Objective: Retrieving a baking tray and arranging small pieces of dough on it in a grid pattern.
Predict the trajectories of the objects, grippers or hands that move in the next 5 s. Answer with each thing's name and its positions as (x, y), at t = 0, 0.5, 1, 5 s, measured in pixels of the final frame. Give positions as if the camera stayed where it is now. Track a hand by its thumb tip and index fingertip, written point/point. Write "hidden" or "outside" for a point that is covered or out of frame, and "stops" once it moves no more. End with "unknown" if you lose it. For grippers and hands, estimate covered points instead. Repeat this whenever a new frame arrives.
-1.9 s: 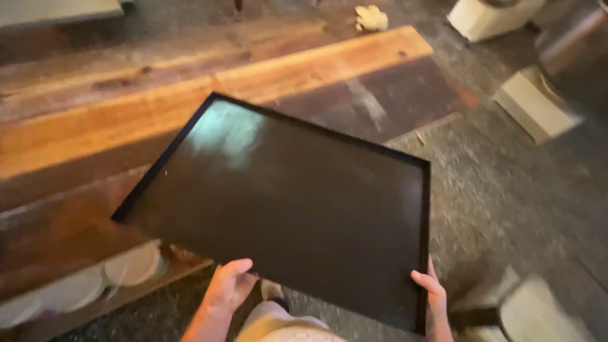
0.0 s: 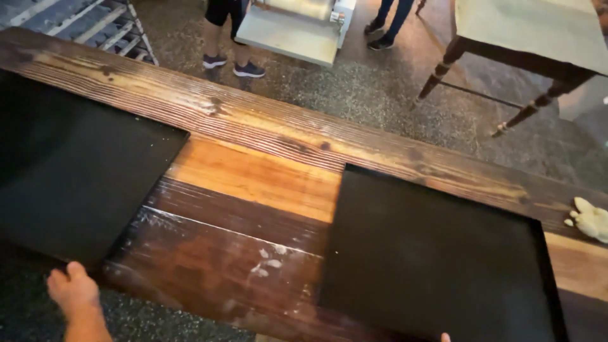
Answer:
black baking tray: hidden (436, 254) (492, 262) (565, 278)
black baking tray: (67, 171) (83, 174) hidden (184, 174)
left hand: (70, 262)/(63, 273) (85, 248)/(54, 250) (291, 273)/(289, 246) (336, 273)/(326, 256)

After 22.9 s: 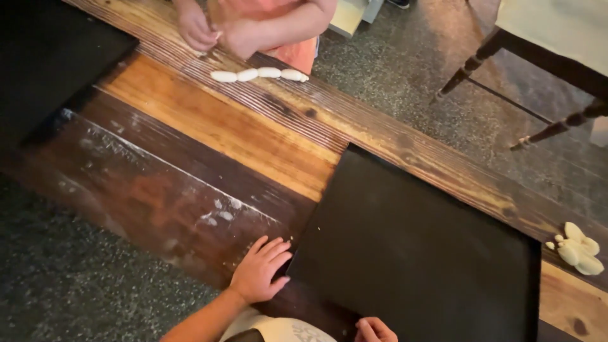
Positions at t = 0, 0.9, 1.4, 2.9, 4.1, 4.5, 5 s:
small dough roll: hidden (262, 183) (319, 233) (386, 169) stops
small dough roll: hidden hidden hidden (306, 171) (430, 199) (440, 198) (439, 199)
small dough roll: hidden hidden hidden hidden hidden (334, 126) (293, 149)
left hand: (288, 279)/(290, 256) (272, 242)/(272, 220) (309, 242)/(309, 225) (361, 162)/(369, 155) (400, 187)/(403, 179) (416, 181)/(415, 184) (287, 166)/(289, 150)

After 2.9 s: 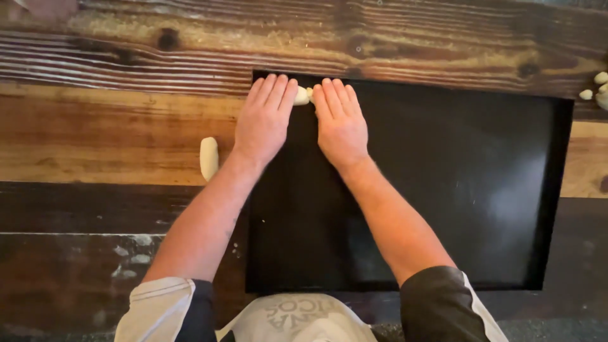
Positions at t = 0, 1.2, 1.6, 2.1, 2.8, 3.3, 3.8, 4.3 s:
small dough roll: hidden (379, 120) (401, 99) (388, 103) (380, 102) (373, 101) stops
small dough roll: (209, 158) (405, 120) (421, 105) stops
small dough roll: hidden hidden (190, 90) (164, 140) (489, 121) (489, 106) (484, 109) (476, 111)
left hand: (287, 98)/(294, 82) (355, 125)/(355, 113) (380, 96)/(379, 100) (183, 155)/(172, 127) (392, 113)/(400, 97) (337, 109)/(341, 91) (415, 113)/(421, 105) (400, 146)/(417, 121)
right hand: (319, 103)/(316, 86) (396, 130)/(406, 111) (417, 106)/(417, 95) (373, 160)/(384, 133) (450, 126)/(463, 114) (428, 116)/(439, 96) (427, 120)/(429, 102) (434, 130)/(449, 106)

